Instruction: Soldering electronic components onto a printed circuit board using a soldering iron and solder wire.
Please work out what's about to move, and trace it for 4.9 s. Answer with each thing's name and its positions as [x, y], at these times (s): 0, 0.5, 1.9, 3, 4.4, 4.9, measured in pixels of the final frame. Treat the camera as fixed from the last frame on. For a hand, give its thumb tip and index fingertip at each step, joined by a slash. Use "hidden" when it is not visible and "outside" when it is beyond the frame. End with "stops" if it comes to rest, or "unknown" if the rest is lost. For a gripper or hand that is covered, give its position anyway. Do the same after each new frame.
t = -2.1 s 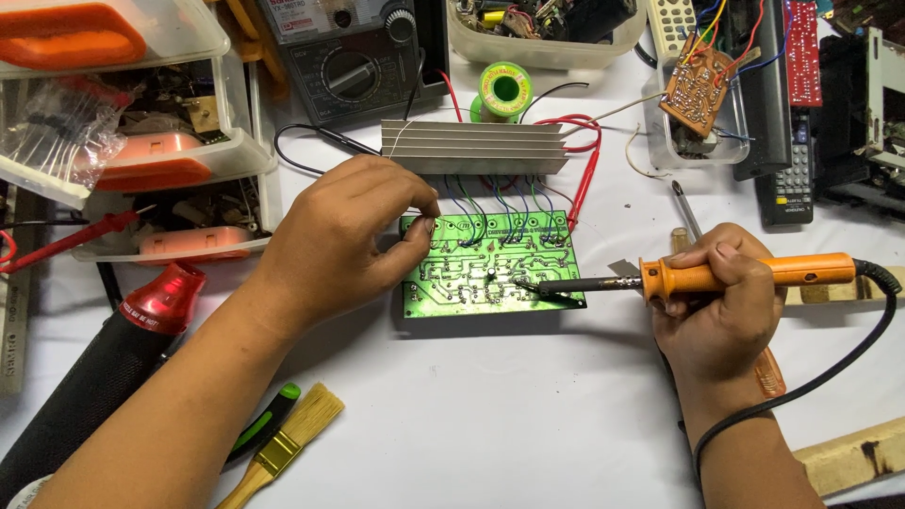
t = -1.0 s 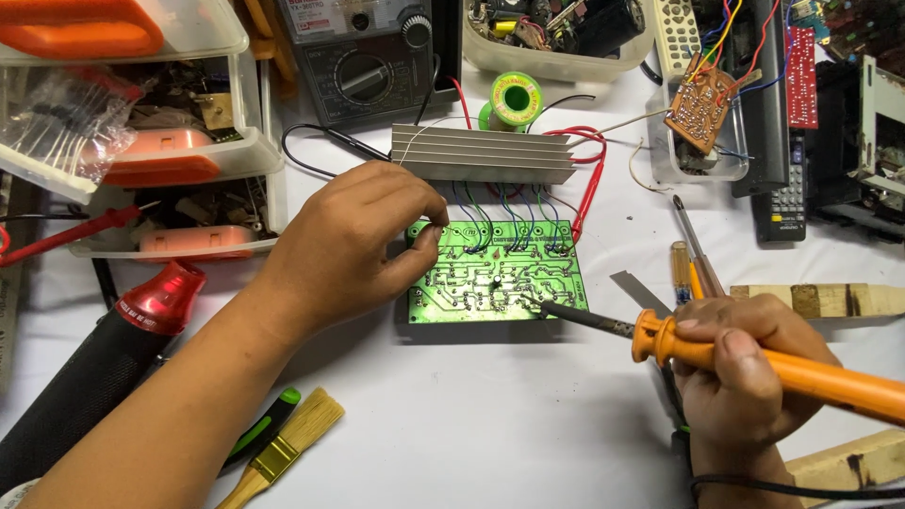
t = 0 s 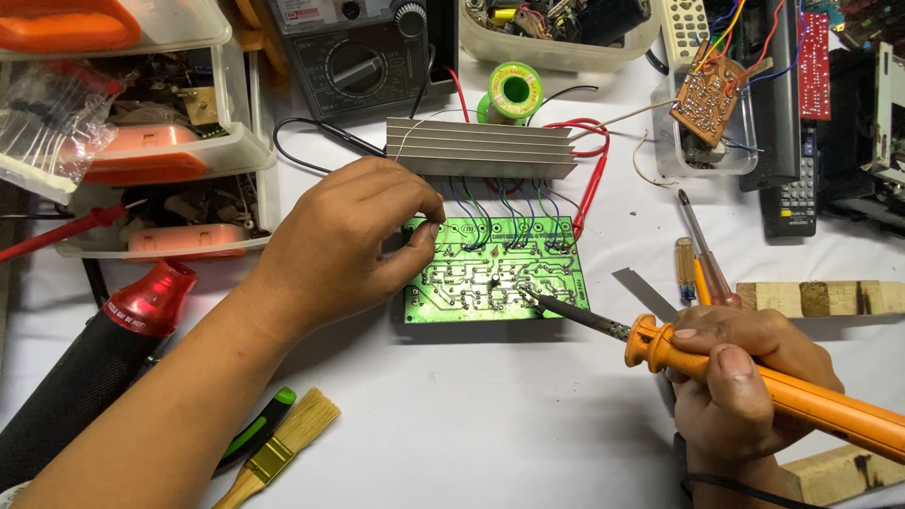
orange soldering iron: [674, 351] [669, 349] [676, 344] [692, 311] stops
right hand: [722, 353]/[693, 341] [715, 352]/[688, 340] [722, 345]/[691, 337] [728, 311]/[702, 301] stops

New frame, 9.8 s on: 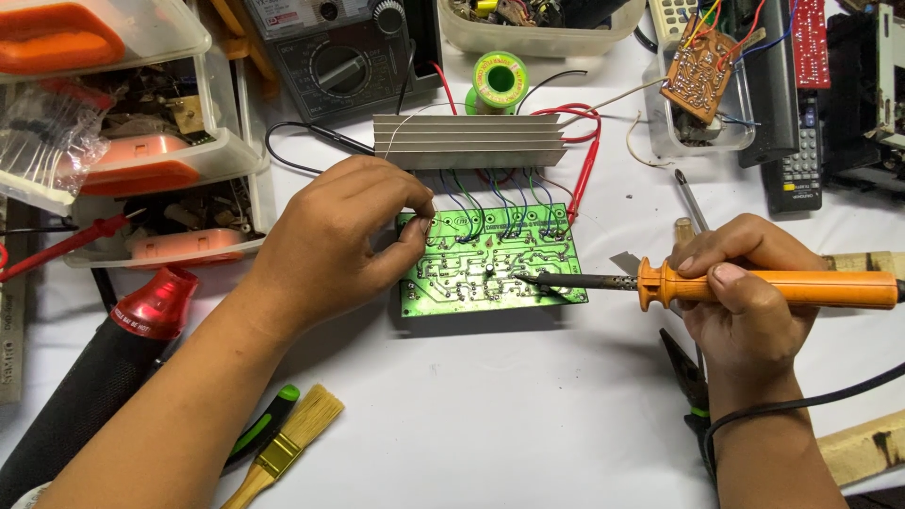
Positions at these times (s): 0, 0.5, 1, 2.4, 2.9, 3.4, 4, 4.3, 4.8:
orange soldering iron: [684, 286] [689, 287] [684, 285] [682, 280] [837, 270] outside outside outside outside
left hand: [418, 221]/[422, 216] [416, 220]/[420, 215] [418, 220]/[422, 215] [418, 220]/[421, 218] [401, 229]/[405, 215] [378, 235]/[403, 193] [47, 449]/[40, 399] outside/[213, 470] [328, 391]/[352, 361]
right hand: [724, 280]/[694, 272] [727, 282]/[699, 273] [721, 278]/[693, 273] [719, 269]/[692, 268] outside/[867, 254] outside outside outside outside

